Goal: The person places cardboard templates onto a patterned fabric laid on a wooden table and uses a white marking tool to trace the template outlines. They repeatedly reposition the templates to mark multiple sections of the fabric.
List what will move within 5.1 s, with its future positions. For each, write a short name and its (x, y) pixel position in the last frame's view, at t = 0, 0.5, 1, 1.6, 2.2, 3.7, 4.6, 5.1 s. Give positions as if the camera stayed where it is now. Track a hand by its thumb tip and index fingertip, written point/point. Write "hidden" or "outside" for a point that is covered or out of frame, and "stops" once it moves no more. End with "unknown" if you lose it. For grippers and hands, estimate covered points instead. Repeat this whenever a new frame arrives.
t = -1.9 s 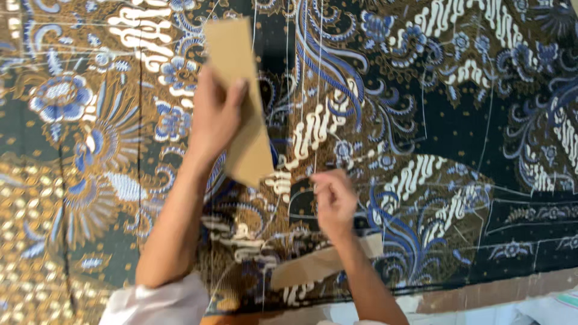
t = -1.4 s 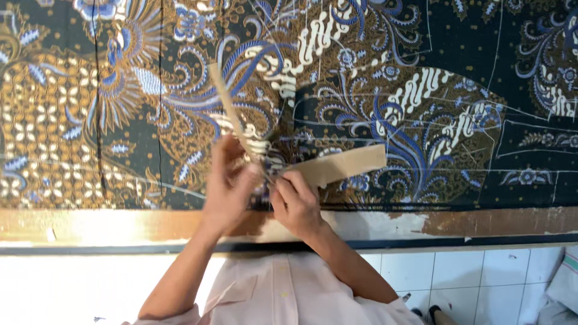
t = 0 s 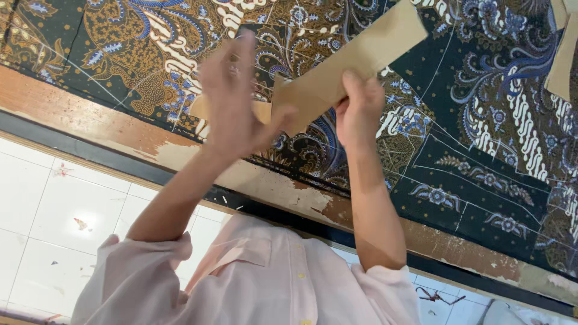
notched flared cardboard template: (348, 68) outside (340, 14) (444, 87) (408, 50) (409, 29) (413, 48) (415, 14)
small white marking chalk: hidden (358, 54) (413, 147) hidden hidden hidden hidden hidden
left hand: (289, 110)/(242, 52) outside outside (385, 149)/(397, 123) (337, 143)/(341, 125) (372, 65)/(375, 54) (364, 89)/(364, 89) (373, 73)/(371, 65)
right hand: (347, 71)/(336, 67) (368, 50)/(363, 51) (420, 149)/(417, 146) (435, 122)/(425, 117) (410, 68)/(402, 67) (403, 67)/(398, 67) (412, 87)/(407, 85) (412, 58)/(408, 65)

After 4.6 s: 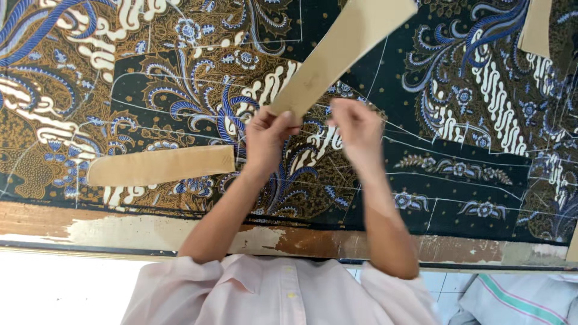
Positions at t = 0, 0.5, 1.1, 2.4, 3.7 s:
notched flared cardboard template: (336, 52) (333, 2) outside (326, 34) (361, 29)
small white marking chalk: hidden hidden hidden (333, 53) (363, 62)
left hand: (287, 113)/(289, 111) (293, 92)/(292, 79) (237, 89)/(232, 68) (271, 40)/(278, 23) (344, 51)/(357, 18)
right hand: (342, 104)/(336, 102) (342, 60)/(338, 69) (362, 30)/(355, 37) (333, 50)/(336, 51) (364, 61)/(366, 61)

